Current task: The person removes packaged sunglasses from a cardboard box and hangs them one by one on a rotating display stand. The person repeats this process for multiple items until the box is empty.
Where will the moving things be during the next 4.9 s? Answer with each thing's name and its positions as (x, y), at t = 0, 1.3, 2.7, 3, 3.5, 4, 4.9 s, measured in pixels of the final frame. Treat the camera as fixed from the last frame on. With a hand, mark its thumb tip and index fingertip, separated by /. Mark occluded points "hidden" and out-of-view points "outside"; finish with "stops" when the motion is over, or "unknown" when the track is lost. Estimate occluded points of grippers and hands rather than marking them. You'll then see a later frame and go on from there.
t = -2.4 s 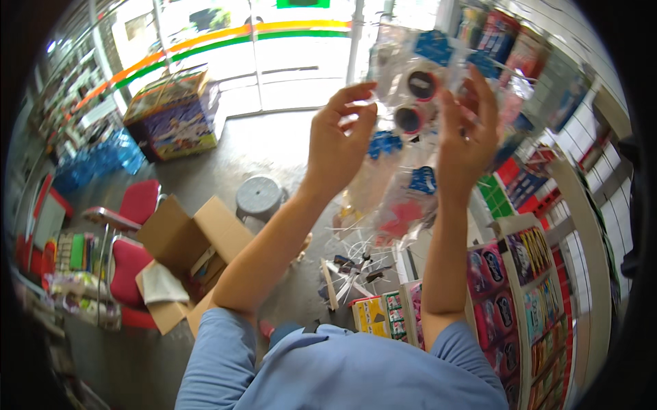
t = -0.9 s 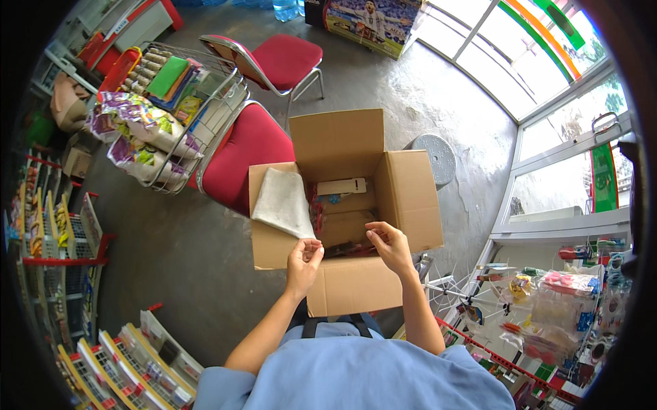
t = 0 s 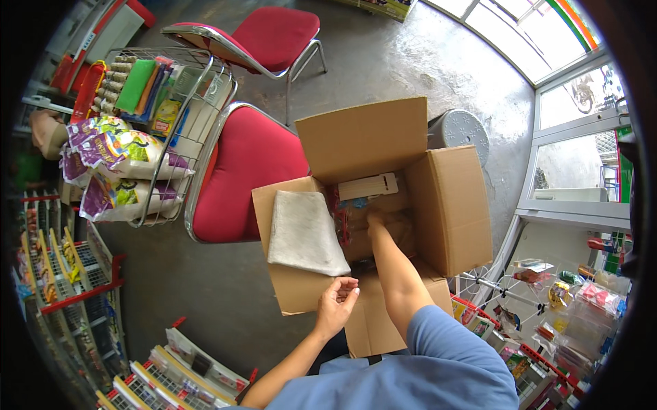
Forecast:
packaged white and red sunglasses: (365, 208) (430, 292) (554, 398) hidden hidden hidden hidden
left hand: (358, 289)/(357, 282) (417, 291)/(422, 275) (566, 391)/(570, 388) unknown
right hand: (368, 210)/(368, 210) (441, 280)/(442, 264) (562, 393)/(571, 388) unknown

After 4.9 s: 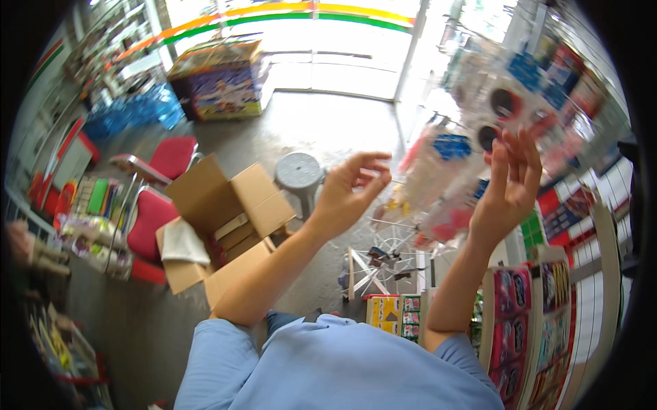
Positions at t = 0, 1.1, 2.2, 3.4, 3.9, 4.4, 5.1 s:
packaged red sunglasses: hidden (192, 238) (230, 260) (213, 240) (280, 261) (352, 257) (494, 224)
left hand: (384, 178)/(385, 159) (215, 259)/(217, 257) (205, 262)/(208, 260) (210, 238)/(216, 234) (273, 244)/(285, 240) (340, 235)/(340, 234) (504, 183)/(501, 181)
right hand: (492, 147)/(514, 128) (221, 231)/(219, 225) (233, 262)/(239, 264) (216, 264)/(216, 257) (288, 232)/(289, 227) (371, 236)/(373, 228) (531, 188)/(533, 174)

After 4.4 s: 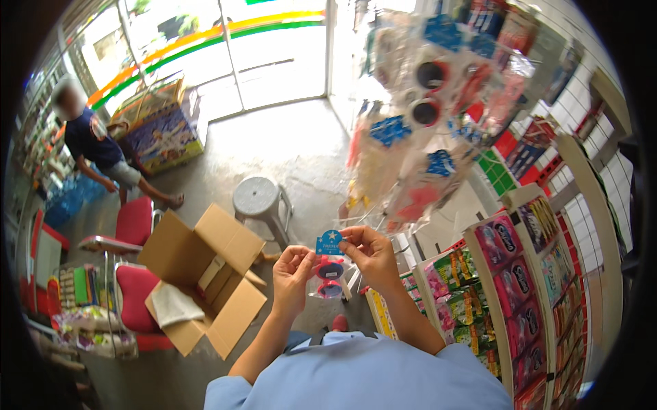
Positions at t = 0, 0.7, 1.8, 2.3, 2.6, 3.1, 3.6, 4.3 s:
packaged red sunglasses: (330, 270) (452, 194) (451, 88) (427, 84) (433, 82) (434, 82) (433, 72) (449, 80)
rotating wire display stand: (416, 149) (416, 149) (416, 149) (405, 139) (411, 137) (409, 138) (411, 160) (411, 160)
left hand: (311, 253)/(311, 252) (453, 154)/(450, 152) (450, 38)/(445, 34) (404, 20)/(417, 20) (424, 23)/(432, 24) (433, 23)/(438, 22) (431, 43)/(419, 19) (255, 305)/(257, 300)
right hand: (340, 244)/(339, 236) (484, 148)/(481, 133) (473, 40)/(464, 35) (444, 30)/(438, 15) (450, 30)/(443, 18) (455, 35)/(450, 25) (461, 49)/(469, 35) (277, 268)/(274, 264)

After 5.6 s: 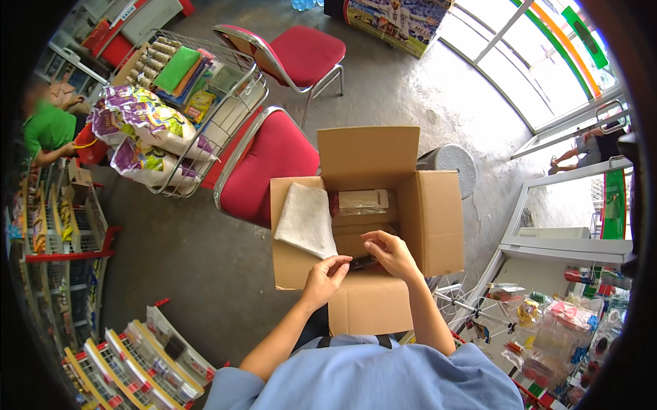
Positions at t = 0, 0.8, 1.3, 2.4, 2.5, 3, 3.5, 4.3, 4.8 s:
packaged black sunglasses: (361, 262) (361, 262) (361, 262) (377, 255) (387, 263) (476, 349) (518, 406) hidden hidden
left hand: (347, 266)/(351, 260) (348, 267)/(351, 262) (349, 269)/(353, 264) (355, 253)/(348, 241) (364, 255)/(360, 245) (476, 344)/(477, 342) (524, 398)/(526, 395) unknown
right hand: (367, 245)/(365, 239) (362, 237)/(364, 233) (376, 240)/(378, 235) (392, 280)/(388, 273) (400, 289)/(396, 282) (483, 350)/(489, 336) (527, 400)/(530, 397) unknown

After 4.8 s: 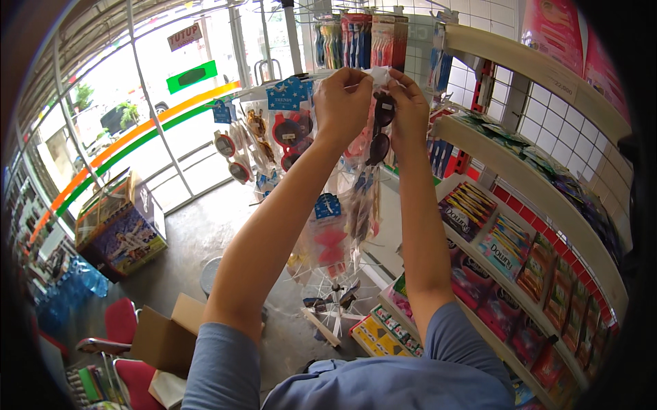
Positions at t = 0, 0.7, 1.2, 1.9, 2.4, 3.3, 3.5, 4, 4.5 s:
packaged black sunglasses: (381, 121) (340, 119) stops
packaged pink round sunglasses: hidden hidden hidden (234, 370) (234, 370) (216, 369) (200, 365) (174, 371) (171, 372)
left hand: (367, 79)/(363, 81) (316, 185)/(306, 161) (197, 355)/(197, 348) (183, 396)/(184, 393) (201, 388)/(203, 386) (204, 394)/(206, 391) (197, 388)/(197, 385) (165, 373)/(166, 372) (165, 371)/(165, 370)
right hand: (391, 79)/(390, 70) (359, 91)/(372, 80) (189, 296)/(181, 283) (182, 361)/(179, 358) (214, 360)/(215, 356) (223, 364)/(223, 363) (206, 359)/(209, 361) (185, 365)/(188, 367) (174, 360)/(172, 357)

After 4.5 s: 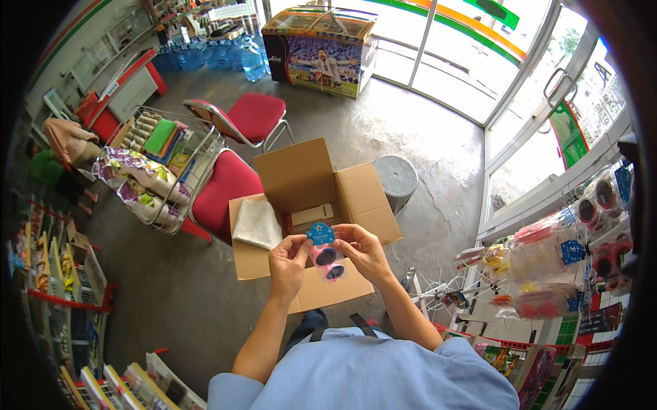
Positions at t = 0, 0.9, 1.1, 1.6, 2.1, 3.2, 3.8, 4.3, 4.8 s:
packaged pink round sunglasses: (326, 256) (474, 311) (495, 331) (517, 345) (522, 344) (610, 322) hidden (622, 286) (618, 251)
rotating wire display stand: (549, 269) (549, 269) (549, 269) (549, 269) (549, 269) (549, 269) (549, 269) (562, 250) (563, 250)
left hand: (310, 240)/(311, 239) (453, 301)/(454, 294) (481, 320)/(486, 307) (508, 337)/(510, 327) (514, 334)/(517, 325) (570, 327)/(579, 311) (555, 323)/(562, 312) (544, 321)/(552, 309) (521, 311)/(529, 298)
right hand: (336, 242)/(333, 234) (472, 301)/(472, 294) (496, 317)/(498, 311) (517, 336)/(519, 333) (521, 335)/(523, 332) unknown

